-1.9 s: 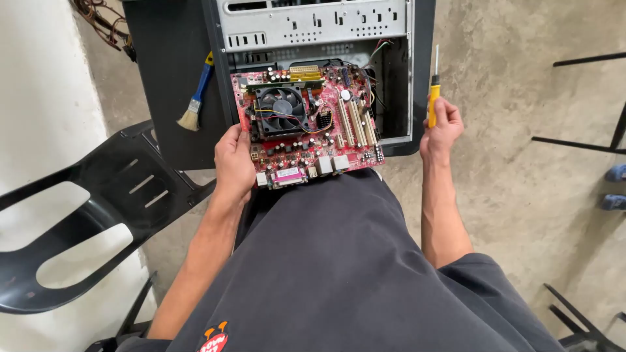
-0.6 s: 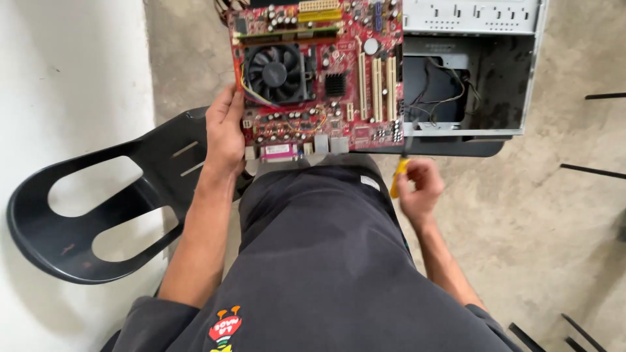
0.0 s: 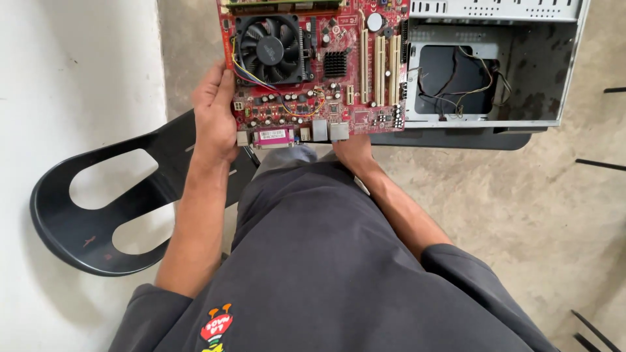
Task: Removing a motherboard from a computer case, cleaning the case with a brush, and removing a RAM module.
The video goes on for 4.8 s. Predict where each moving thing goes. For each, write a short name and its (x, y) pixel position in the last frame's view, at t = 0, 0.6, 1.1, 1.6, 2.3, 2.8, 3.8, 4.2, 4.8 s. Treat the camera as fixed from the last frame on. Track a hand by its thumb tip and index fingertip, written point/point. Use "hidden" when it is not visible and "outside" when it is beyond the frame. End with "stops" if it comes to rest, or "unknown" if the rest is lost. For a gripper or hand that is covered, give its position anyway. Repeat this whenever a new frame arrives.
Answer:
red motherboard with fan: (317, 59) (323, 49) (330, 68) (338, 58) (340, 42) (332, 62) (331, 69) (330, 73) (328, 75)
yellow-handled screwdriver: (359, 160) (362, 128) (362, 128) (362, 128) (362, 128) (362, 128) hidden hidden hidden
left hand: (231, 70)/(246, 57) (240, 61)/(253, 46) (250, 72)/(264, 59) (257, 66)/(273, 51) (259, 56)/(272, 37) (253, 67)/(268, 59) (251, 76)/(266, 68) (249, 80)/(266, 69) (245, 80)/(261, 70)
right hand: (347, 143)/(344, 149) (403, 126)/(402, 113) (397, 132)/(423, 122) (396, 122)/(405, 119) (468, 109)/(466, 115) outside outside (417, 8)/(404, 12) (415, 22)/(405, 25)

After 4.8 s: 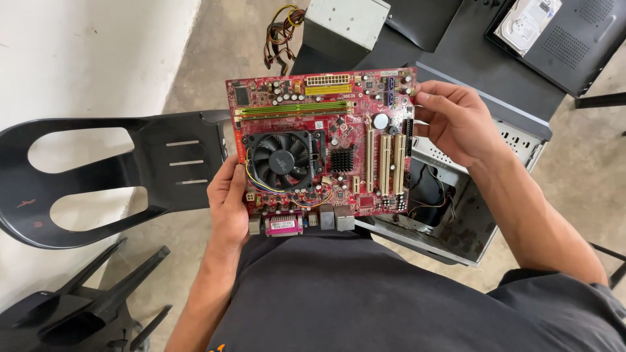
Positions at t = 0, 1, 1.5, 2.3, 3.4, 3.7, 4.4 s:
red motherboard with fan: (325, 154) (312, 134) (315, 137) (318, 135) stops
left hand: (241, 165)/(257, 152) (217, 185)/(225, 157) (227, 188)/(234, 164) (228, 183)/(238, 166) (229, 181)/(236, 160) stops
right hand: (419, 96)/(408, 96) (392, 28)/outside (394, 8)/outside (382, 28)/outside (390, 41)/(388, 22) (388, 45)/(379, 23) (382, 73)/(378, 59)

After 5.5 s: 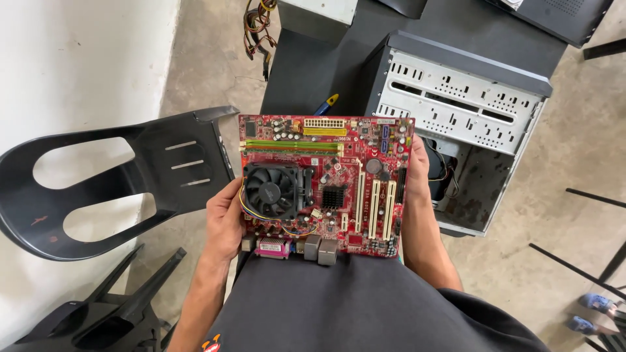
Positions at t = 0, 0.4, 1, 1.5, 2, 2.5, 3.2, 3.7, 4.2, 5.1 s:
red motherboard with fan: (324, 189) (328, 196) (332, 202) (331, 205) (335, 200) (336, 204) (302, 211) (302, 219) (323, 219) (411, 114)
left hand: (244, 186)/(257, 177) (246, 193)/(259, 184) (251, 196)/(266, 185) (248, 199)/(263, 188) (254, 190)/(271, 182) (258, 191)/(269, 176) (225, 190)/(245, 172) (228, 195)/(248, 186) (248, 191)/(267, 185) (341, 97)/(357, 98)
right hand: (403, 142)/(389, 138) (405, 149)/(398, 141) (394, 174)/(401, 157) (418, 174)/(419, 146) (405, 177)/(415, 151) (394, 167)/(400, 159) (368, 183)/(375, 173) (370, 196)/(378, 187) (411, 194)/(389, 175) (481, 139)/(480, 123)

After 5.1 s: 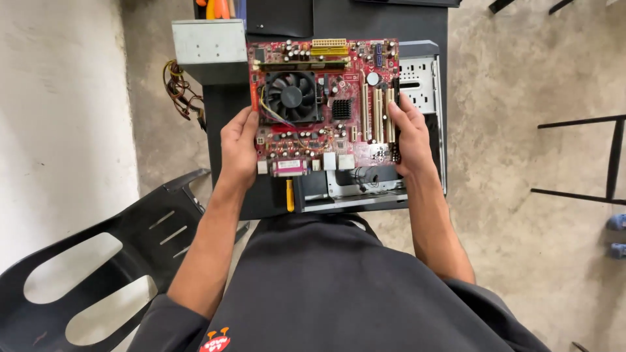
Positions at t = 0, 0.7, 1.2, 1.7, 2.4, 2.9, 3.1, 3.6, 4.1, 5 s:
red motherboard with fan: (326, 107) (204, 156) (162, 183) (135, 180) (178, 174) (229, 155) (235, 155) stops
yellow-handled screwdriver: (290, 185) (290, 185) (290, 185) (290, 185) (280, 204) (295, 156) stops
blue and yellow paintbrush: (255, 140) (255, 140) (255, 140) (227, 161) (273, 175) (261, 180) (312, 197) (350, 138) (368, 136) (405, 128)
open computer case: (377, 132) (377, 123) (388, 111) (376, 119) stops
left hand: (258, 113)/(272, 109) (154, 185)/(163, 176) (122, 215)/(131, 207) (101, 214)/(106, 204) (141, 188)/(150, 183) (190, 158)/(195, 156) (194, 160)/(199, 158) (292, 160)/(305, 156) (351, 176)/(348, 171) (380, 171)/(359, 176)
right hand: (401, 108)/(397, 95) (445, 132)/(441, 128) (454, 132)/(453, 137) (225, 179)/(212, 165) (263, 195)/(269, 181) (266, 192)/(264, 158) (306, 204)/(310, 202) (349, 150)/(346, 142) (367, 147)/(360, 142) (404, 133)/(401, 129)

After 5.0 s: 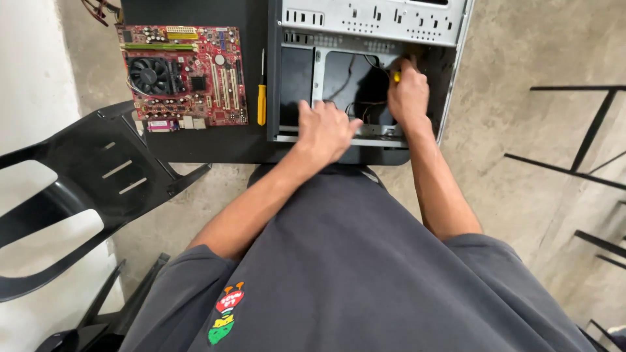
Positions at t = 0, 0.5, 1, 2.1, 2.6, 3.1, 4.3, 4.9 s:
blue and yellow paintbrush: (399, 68) (370, 71) (396, 62) hidden (404, 112) (337, 112) (333, 97) (386, 69)
left hand: (361, 120)/(336, 123) (370, 145)/(340, 146) (355, 122)/(367, 124) (358, 112)/(380, 111) (362, 97)/(370, 100) (363, 56)/(370, 55) (290, 90)/(299, 78) (286, 89)/(292, 85)
right hand: (397, 76)/(394, 69) (364, 73)/(359, 66) (398, 74)/(396, 67) (417, 88)/(416, 90) (404, 112)/(403, 113) (343, 111)/(336, 111) (334, 104)/(328, 103) (380, 69)/(383, 71)

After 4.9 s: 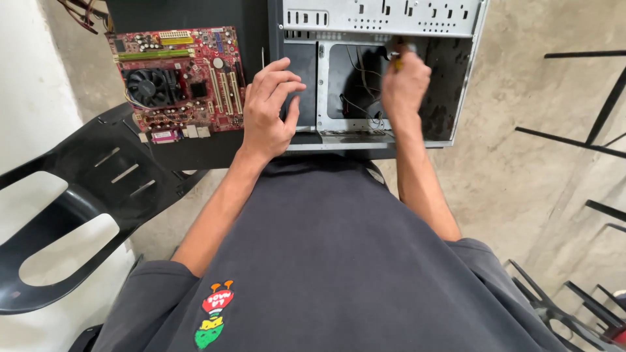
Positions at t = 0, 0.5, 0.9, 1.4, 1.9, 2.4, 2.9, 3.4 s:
blue and yellow paintbrush: (398, 55) (318, 52) (331, 118) (358, 106) (376, 96) (510, 118) (487, 121) (454, 119)
metal I/O shield plate: hidden hidden hidden hidden (370, 124) (379, 126) (383, 111) (397, 102)
left hand: (295, 96)/(302, 92) (291, 98)/(303, 100) (294, 93)/(305, 97) (292, 90)/(302, 93) (339, 130)/(334, 134) (363, 134)/(359, 123) (354, 113)/(348, 118) (395, 48)/(389, 83)
right hand: (392, 57)/(396, 59) (320, 56)/(311, 49) (336, 122)/(328, 121) (365, 105)/(357, 109) (378, 89)/(375, 90) (583, 115)/(539, 130) (536, 129)/(486, 114) (481, 133)/(441, 124)

